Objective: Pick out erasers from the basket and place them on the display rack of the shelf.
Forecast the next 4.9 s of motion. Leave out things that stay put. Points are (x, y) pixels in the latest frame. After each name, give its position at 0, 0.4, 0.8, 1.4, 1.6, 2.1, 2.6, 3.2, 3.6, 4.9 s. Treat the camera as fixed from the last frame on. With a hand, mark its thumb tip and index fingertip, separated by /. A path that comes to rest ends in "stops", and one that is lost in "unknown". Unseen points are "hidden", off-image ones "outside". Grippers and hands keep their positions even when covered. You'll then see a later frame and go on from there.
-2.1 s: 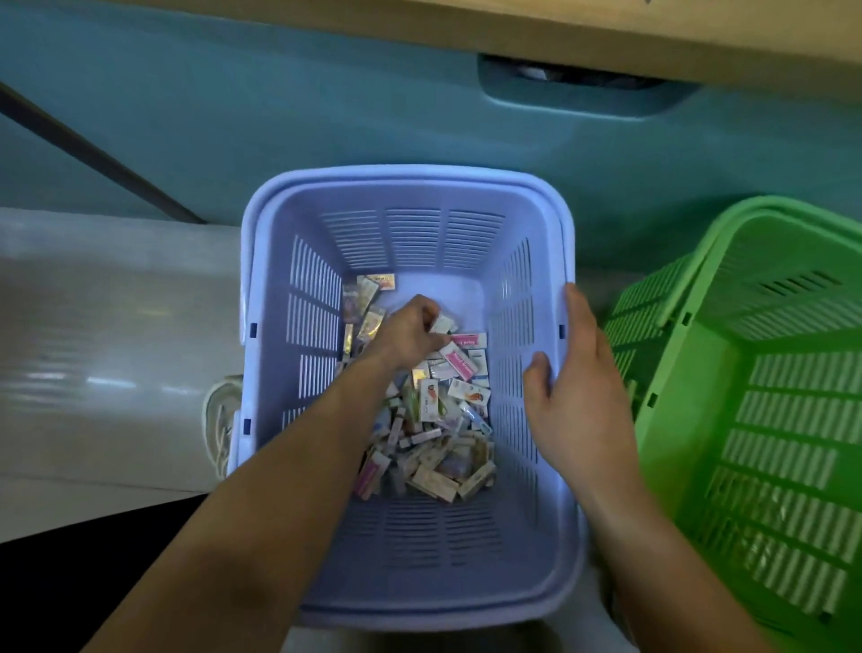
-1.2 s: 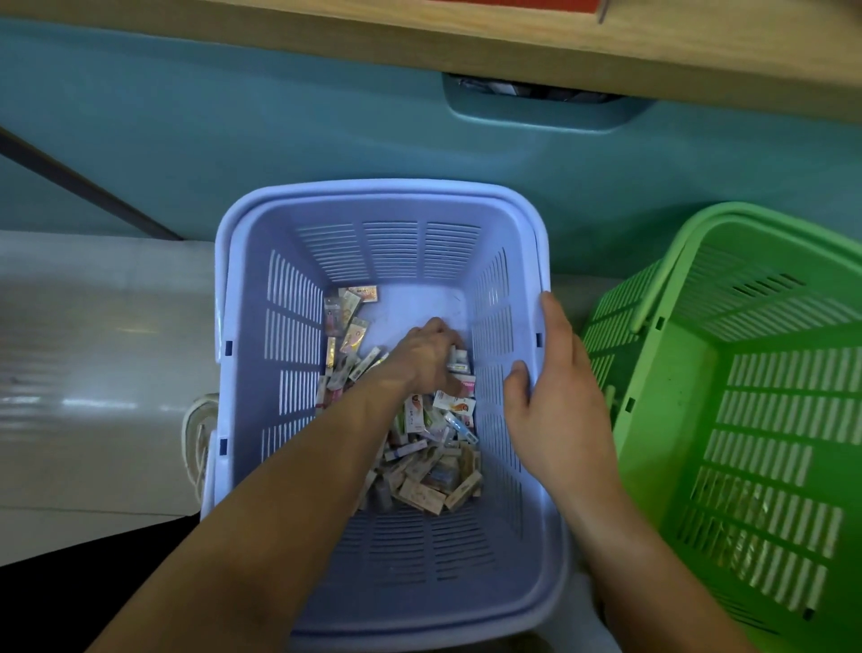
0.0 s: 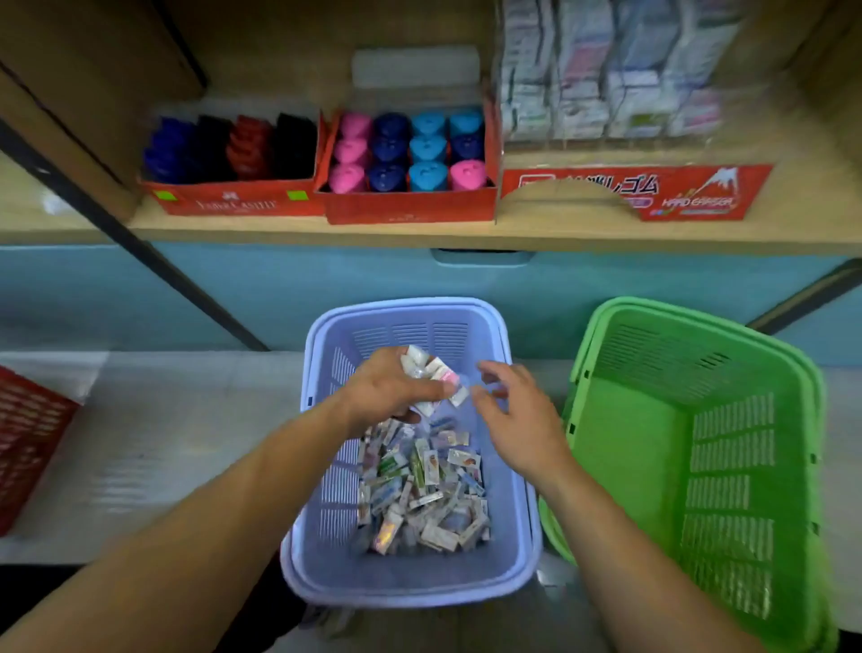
handful of small erasers: (428, 373) (406, 346) (441, 316) (441, 278) (430, 269) (459, 258) (469, 172) (387, 119) (388, 118) (527, 152)
white eraser with blue label: (458, 394) (469, 348) (515, 318) (514, 291) (528, 281) (537, 288) (598, 185) (525, 85) (521, 96) (521, 96)
white eraser with pink label: (442, 377) (435, 352) (471, 321) (465, 285) (454, 278) (481, 269) (495, 193) (415, 135) (417, 136) (757, 44)
left hand: (454, 391)/(441, 387) (456, 367)/(449, 344) (496, 325)/(476, 302) (489, 276)/(464, 263) (478, 270)/(451, 258) (510, 262)/(482, 248) (525, 191)/(492, 171) (435, 119)/(410, 115) (436, 125)/(413, 118) (555, 184)/(553, 146)
right hand: (473, 390)/(475, 368) (481, 364)/(477, 358) (508, 361)/(529, 291) (501, 280)/(492, 273) (524, 268)/(505, 259) (537, 286)/(546, 248) (628, 184)/(646, 167) (532, 54)/(535, 42) (529, 55)/(518, 47) (788, 41)/(792, 18)

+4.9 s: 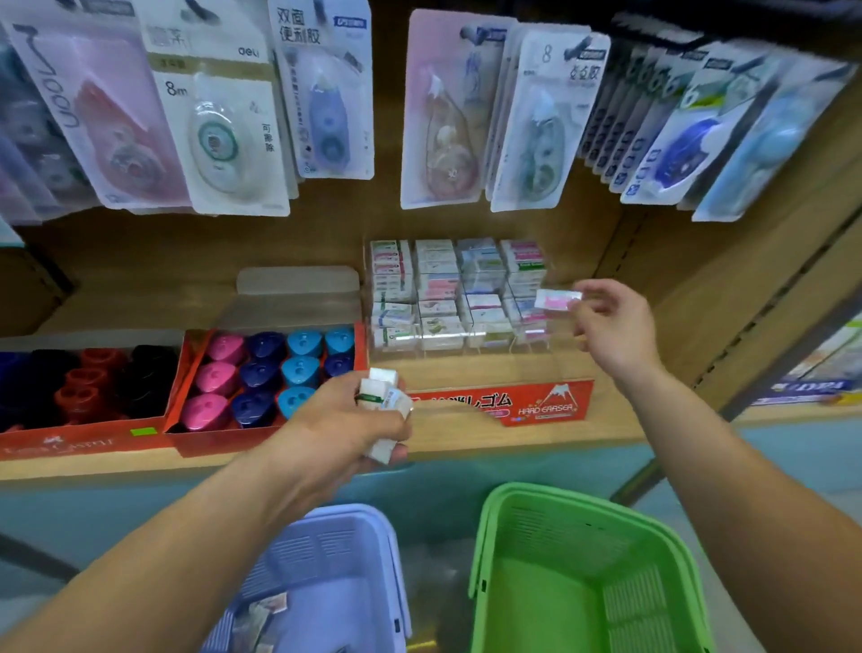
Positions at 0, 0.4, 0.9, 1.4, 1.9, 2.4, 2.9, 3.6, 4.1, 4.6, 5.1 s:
handful of small erasers: (384, 404) (376, 390) (332, 381) (274, 376) (286, 375) (259, 377) (258, 381) (343, 384) (344, 379) hidden hidden
white eraser with pink label: (556, 300) (536, 318) hidden hidden hidden hidden hidden hidden hidden hidden hidden
pale blue and white eraser: (396, 411) (389, 400) (347, 393) (291, 385) (308, 384) (320, 378) (322, 379) (502, 300) (515, 292) hidden hidden
pink-sleeved eraser: hidden hidden hidden hidden hidden hidden hidden (358, 376) (360, 372) (351, 388) (379, 389)
white eraser with green stripe: (372, 394) (361, 386) (315, 379) (260, 378) (271, 375) (250, 378) (249, 384) (335, 387) (335, 381) (315, 382) (305, 387)
left hand: (412, 433)/(408, 397) (409, 402)/(399, 376) (367, 390)/(352, 365) (309, 385)/(292, 361) (324, 379)/(309, 362) (304, 373)/(308, 367) (311, 384)/(302, 379) (365, 406)/(363, 392) (365, 393)/(353, 373) (346, 398)/(345, 378) (334, 410)/(328, 387)
right hand: (575, 302)/(573, 286) (553, 305)/(537, 302) (472, 311)/(466, 301) (395, 313)/(390, 308) (396, 297)/(389, 289) (343, 366)/(336, 358) (334, 366)/(333, 366) (519, 296)/(520, 285) (505, 293)/(502, 279) (364, 376)/(354, 352) (381, 396)/(367, 374)

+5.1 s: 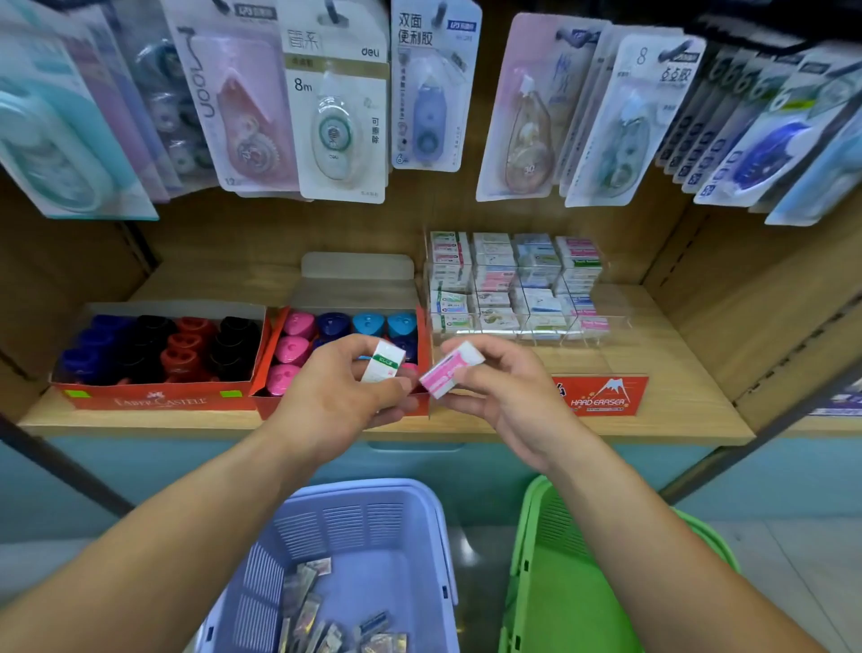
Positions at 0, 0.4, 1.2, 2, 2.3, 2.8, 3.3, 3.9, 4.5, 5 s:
pink-sleeved eraser: (451, 369) (593, 332) (583, 303) (587, 309) stops
white eraser with green stripe: (384, 362) (418, 358) (434, 358) (463, 346) (449, 352) (446, 354) (467, 289) (452, 297) stops
left hand: (412, 385)/(406, 363) (444, 378)/(439, 359) (444, 384)/(451, 355) (452, 351)/(456, 341) (443, 375)/(436, 350) (457, 374)/(446, 322) (406, 363)/(408, 340) (384, 362)/(383, 342) outside/(322, 614) outside/(358, 620)
right hand: (451, 375)/(441, 354) (606, 327)/(594, 317) (595, 289)/(594, 279) (466, 348)/(464, 328) (467, 359)/(464, 325) (465, 372)/(462, 359) (484, 285)/(482, 277) (471, 278)/(475, 270) (419, 614)/(447, 554) (426, 621)/(455, 556)

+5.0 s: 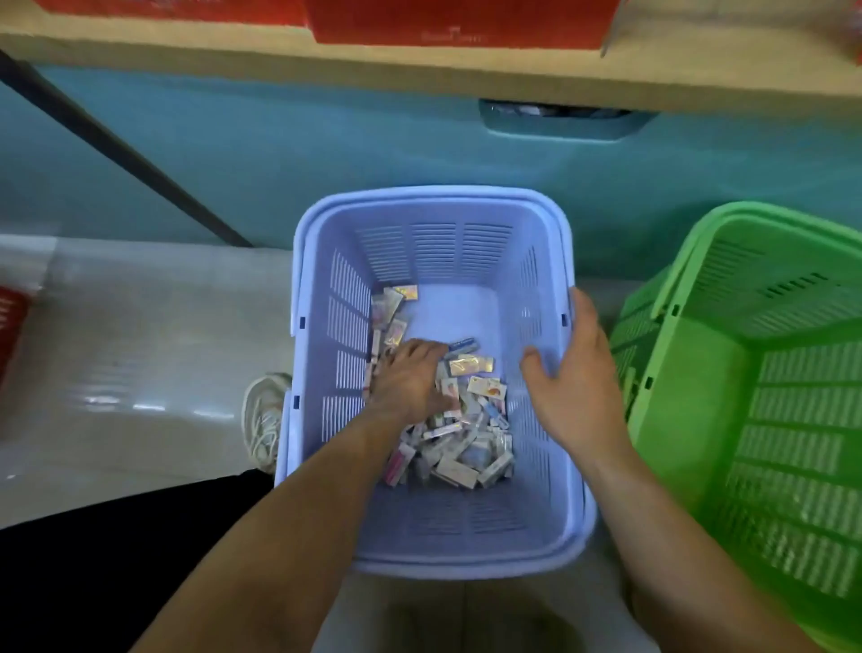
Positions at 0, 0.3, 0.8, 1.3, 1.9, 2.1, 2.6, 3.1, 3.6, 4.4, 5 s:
white eraser with red stripe: hidden hidden hidden hidden hidden hidden hidden hidden (513, 346) (557, 339) (499, 372)
white eraser with orange picture: hidden hidden hidden hidden hidden hidden hidden (459, 347) (444, 337) (425, 303) (462, 316)
handful of wrapped erasers: hidden hidden hidden hidden hidden (495, 393) (485, 391) (454, 342) (422, 334) (401, 309) (425, 319)
left hand: (459, 400)/(444, 343) (471, 391)/(460, 343) (498, 392)/(481, 366) (502, 412)/(499, 370) (495, 440)/(500, 371) (494, 433)/(502, 372) (488, 414)/(485, 365) (475, 370)/(461, 345) (483, 394)/(493, 351) (465, 321)/(466, 317) (488, 338)/(473, 327)
right hand: (532, 347)/(576, 288) (529, 347)/(573, 291) (534, 357)/(573, 289) (530, 357)/(573, 289) (530, 359)/(573, 289) (540, 356)/(575, 287) (540, 354)/(572, 289) (540, 357)/(570, 297) (473, 369)/(486, 307) (531, 346)/(549, 330) (455, 382)/(483, 336)

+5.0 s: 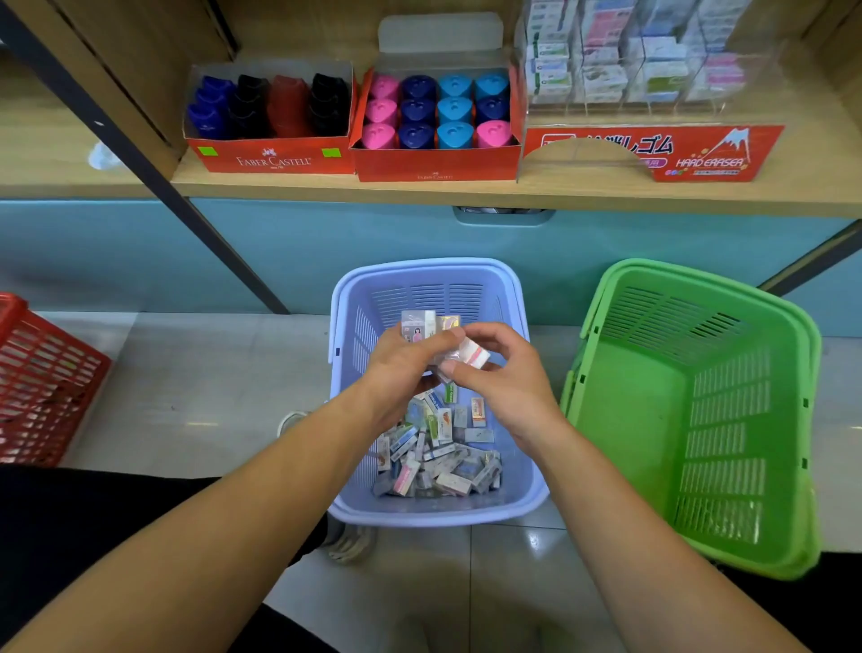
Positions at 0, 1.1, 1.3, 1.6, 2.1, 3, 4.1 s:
white eraser with blue print: hidden (504, 394) (503, 375) (506, 381) (491, 364) (582, 159) (548, 43)
white eraser with red stripe: (470, 354) (471, 372) (468, 385) (467, 376) (450, 359) (511, 161) (453, 106)
handful of wrapped erasers: (424, 327) (433, 344) (443, 358) (443, 361) (431, 346) (480, 143) (427, 100)
left hand: (462, 334)/(455, 334) (465, 351)/(455, 341) (476, 374)/(465, 353) (476, 376)/(466, 360) (461, 356)/(450, 345) (520, 166)/(502, 138) (465, 111)/(448, 92)
right hand: (444, 361)/(459, 334) (485, 361)/(469, 354) (478, 364)/(493, 351) (494, 353)/(489, 350) (495, 362)/(493, 352) (596, 174)/(606, 142) (569, 45)/(569, 43)

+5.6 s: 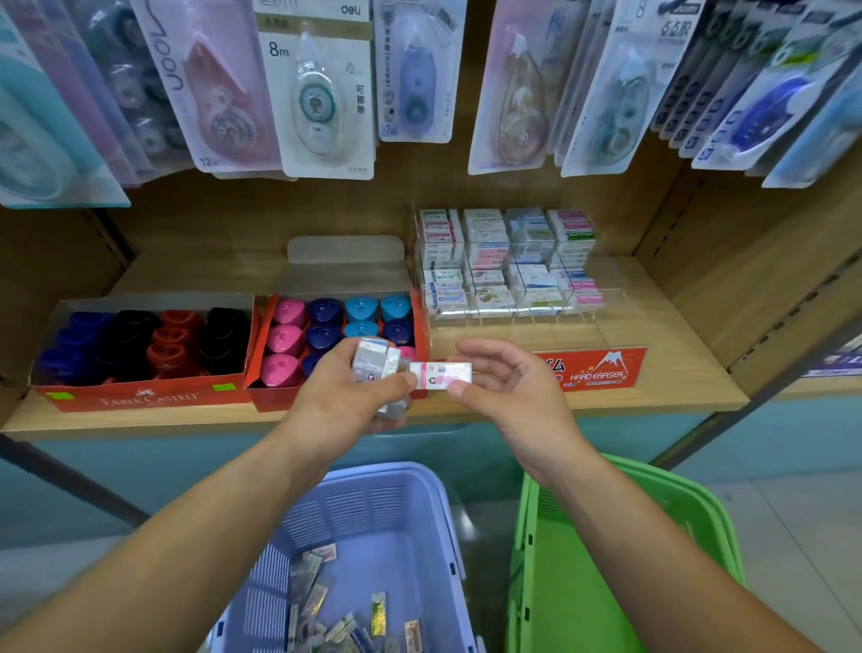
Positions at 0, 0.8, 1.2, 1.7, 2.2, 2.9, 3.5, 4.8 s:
white eraser with red stripe: (440, 376) (443, 277) stops
pale lilac eraser: hidden hidden (370, 343) (400, 372) (426, 336) (460, 259) (442, 274) (443, 282)
white eraser with orange picture: hidden hidden hidden (352, 356) (339, 349) (362, 336) (366, 354) (455, 359)
handful of wrapped erasers: (379, 365) (351, 343) (340, 337) (332, 354) (320, 348) (343, 335) (346, 354) (372, 351)
left hand: (416, 378)/(400, 358) (386, 349)/(370, 330) (372, 357)/(363, 328) (378, 381)/(361, 342) (370, 363)/(350, 342) (388, 349)/(364, 332) (387, 368)/(367, 345) (415, 370)/(396, 347)
right hand: (447, 389)/(456, 349) (455, 264)/(451, 257) (416, 311)/(403, 306) (412, 368)/(405, 343) (441, 342)/(438, 318) (455, 257)/(455, 250) (446, 274)/(441, 276) (448, 357)/(440, 343)

